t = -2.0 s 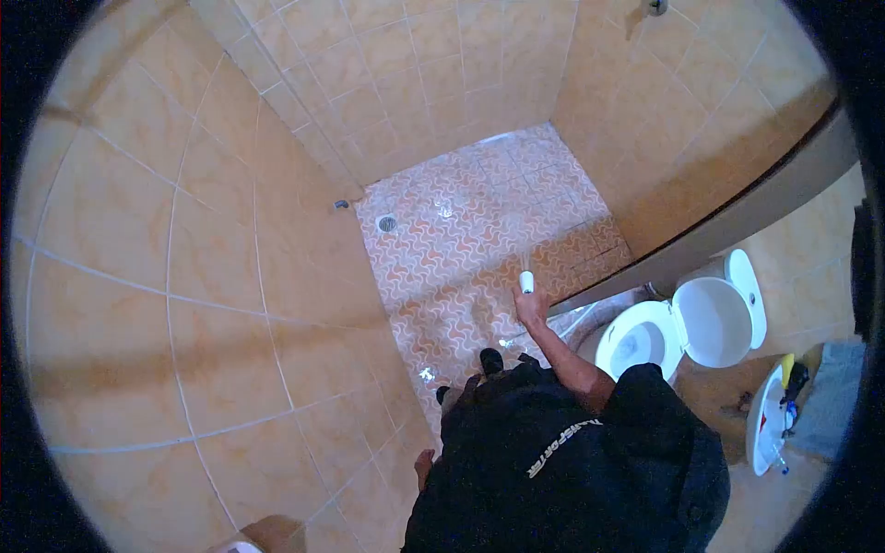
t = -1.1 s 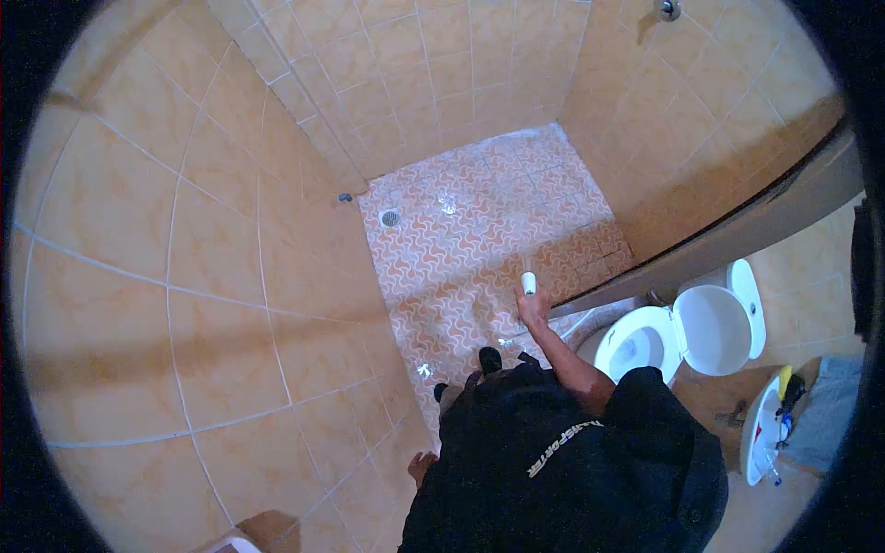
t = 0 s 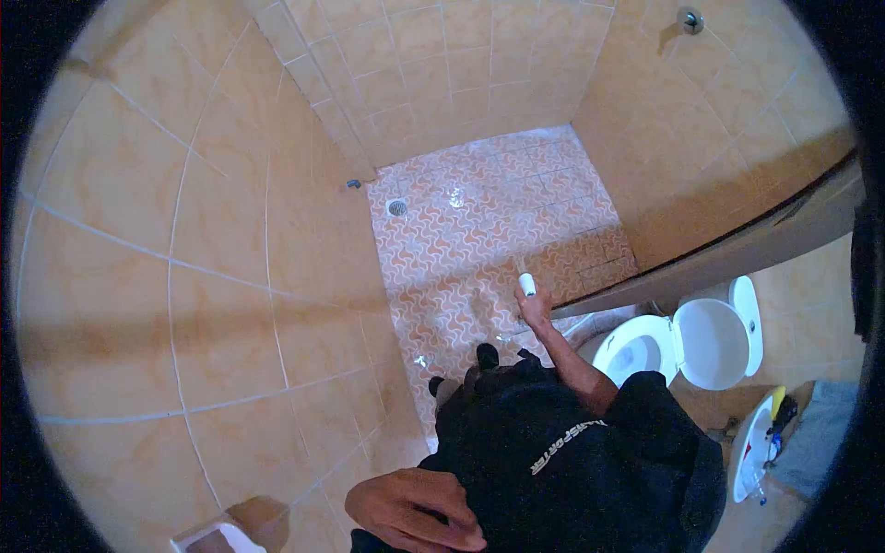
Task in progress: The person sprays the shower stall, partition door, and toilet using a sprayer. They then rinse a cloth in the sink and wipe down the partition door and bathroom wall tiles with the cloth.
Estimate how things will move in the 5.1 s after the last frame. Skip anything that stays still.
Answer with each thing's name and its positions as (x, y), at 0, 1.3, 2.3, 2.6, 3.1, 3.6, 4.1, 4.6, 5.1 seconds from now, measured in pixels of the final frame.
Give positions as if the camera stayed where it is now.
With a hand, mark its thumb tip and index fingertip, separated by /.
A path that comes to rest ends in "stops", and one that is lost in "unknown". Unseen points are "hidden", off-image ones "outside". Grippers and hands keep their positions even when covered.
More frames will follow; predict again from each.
white handheld bidet sprayer: (527, 285) (539, 286) (532, 297) (535, 297) (541, 298) (532, 299) (526, 301) (520, 295) (527, 295)
left hand: outside/(480, 544) (342, 543)/(372, 530) (354, 546)/(426, 516) (344, 533)/(405, 504) (374, 551)/(429, 502) (370, 454)/(358, 445) (385, 419)/(388, 424) (409, 437)/(418, 451) (417, 439)/(415, 443)
right hand: (516, 290)/(525, 291) (532, 301)/(538, 298) (520, 307)/(526, 312) (523, 307)/(530, 312) (531, 305)/(537, 311) (521, 310)/(530, 313) (516, 309)/(520, 304) stops

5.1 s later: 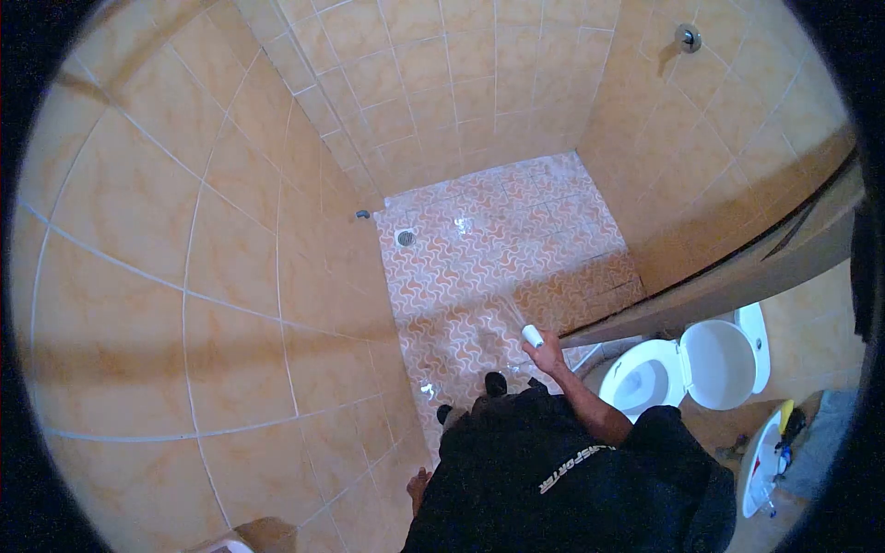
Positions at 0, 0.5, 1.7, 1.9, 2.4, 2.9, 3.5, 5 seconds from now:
white handheld bidet sprayer: (532, 336) (527, 335) (550, 321) (555, 320) (560, 317) (562, 318) (556, 322) (529, 339)
right hand: (524, 344)/(529, 341) (519, 343)/(524, 342) (539, 323)/(547, 325) (543, 320)/(550, 324) (549, 320)/(556, 321) (551, 318)/(559, 320) (546, 323)/(552, 325) (520, 346)/(527, 345)

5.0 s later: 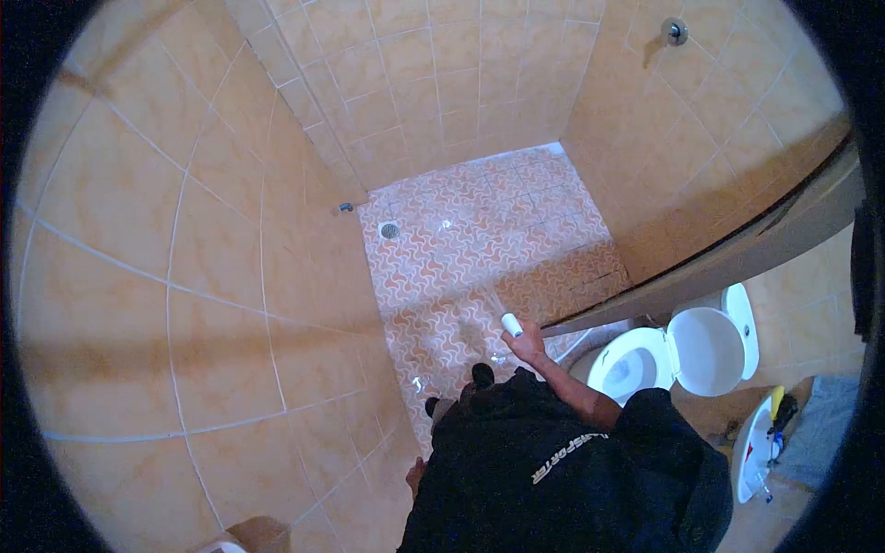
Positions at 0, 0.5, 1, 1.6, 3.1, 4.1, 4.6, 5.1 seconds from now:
white handheld bidet sprayer: (512, 325) (510, 328) (512, 324) (511, 325) (542, 295) (556, 279) (555, 275) (591, 275)
left hand: (418, 458)/(430, 464) (431, 459)/(427, 467) (421, 459)/(424, 470) (423, 457)/(425, 468) (418, 455)/(419, 465) (385, 372)/(386, 378) (383, 348)/(383, 355) (385, 322)/(383, 329)
right hand: (503, 332)/(510, 331) (503, 339)/(508, 336) (503, 333)/(508, 330) (503, 334)/(509, 329) (532, 293)/(536, 304) (545, 276)/(552, 290) (545, 271)/(548, 284) (586, 264)/(582, 275)

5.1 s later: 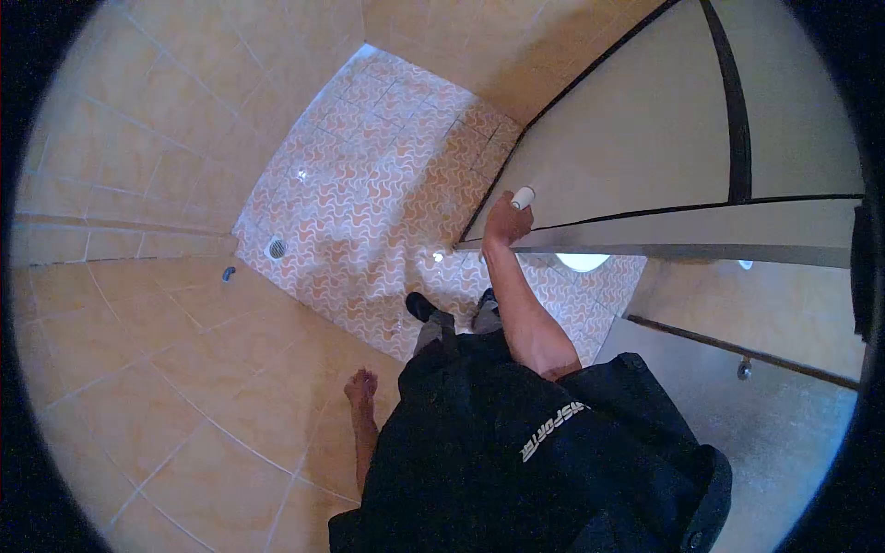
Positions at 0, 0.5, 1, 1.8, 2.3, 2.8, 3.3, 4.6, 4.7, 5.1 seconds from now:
white handheld bidet sprayer: (523, 199) (525, 194) (504, 196) (544, 203) (541, 196) (530, 192) (521, 206) (516, 230) stops
left hand: (362, 367)/(366, 372) (359, 365)/(364, 372) (370, 363)/(366, 366) (365, 361)/(364, 366) (370, 352)/(368, 358) (370, 350)/(370, 355) (373, 348)/(371, 353) (368, 354)/(370, 361) stops
right hand: (511, 192)/(512, 203) (517, 188)/(517, 199) (492, 195)/(497, 205) (532, 195)/(535, 201) (529, 190)/(529, 202) (517, 185)/(516, 196) (510, 199)/(510, 211) (505, 224)/(505, 237) stops

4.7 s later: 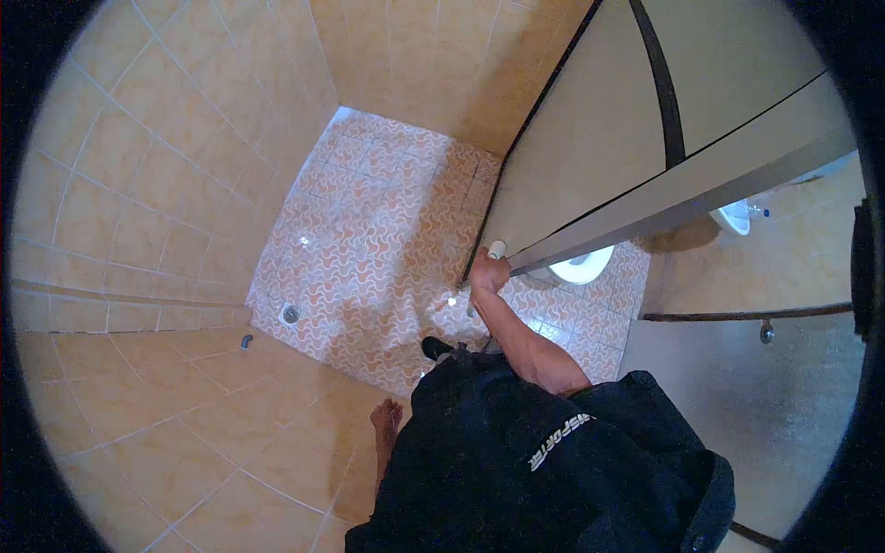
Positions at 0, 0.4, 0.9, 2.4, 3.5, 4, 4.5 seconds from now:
white handheld bidet sprayer: (496, 250) (495, 249) (488, 248) (476, 247) (472, 249) (479, 253) (490, 249)
left hand: (387, 396)/(390, 403) (390, 397)/(391, 400) (392, 394)/(390, 400) (387, 395)/(388, 401) (393, 360)/(392, 360) (477, 285)/(471, 271) (501, 267)/(491, 257)
right hand: (485, 247)/(488, 260) (485, 247)/(491, 259) (477, 249)/(483, 259) (463, 249)/(470, 255) (457, 259)/(479, 243) (458, 266)/(481, 244) (470, 260)/(490, 243)

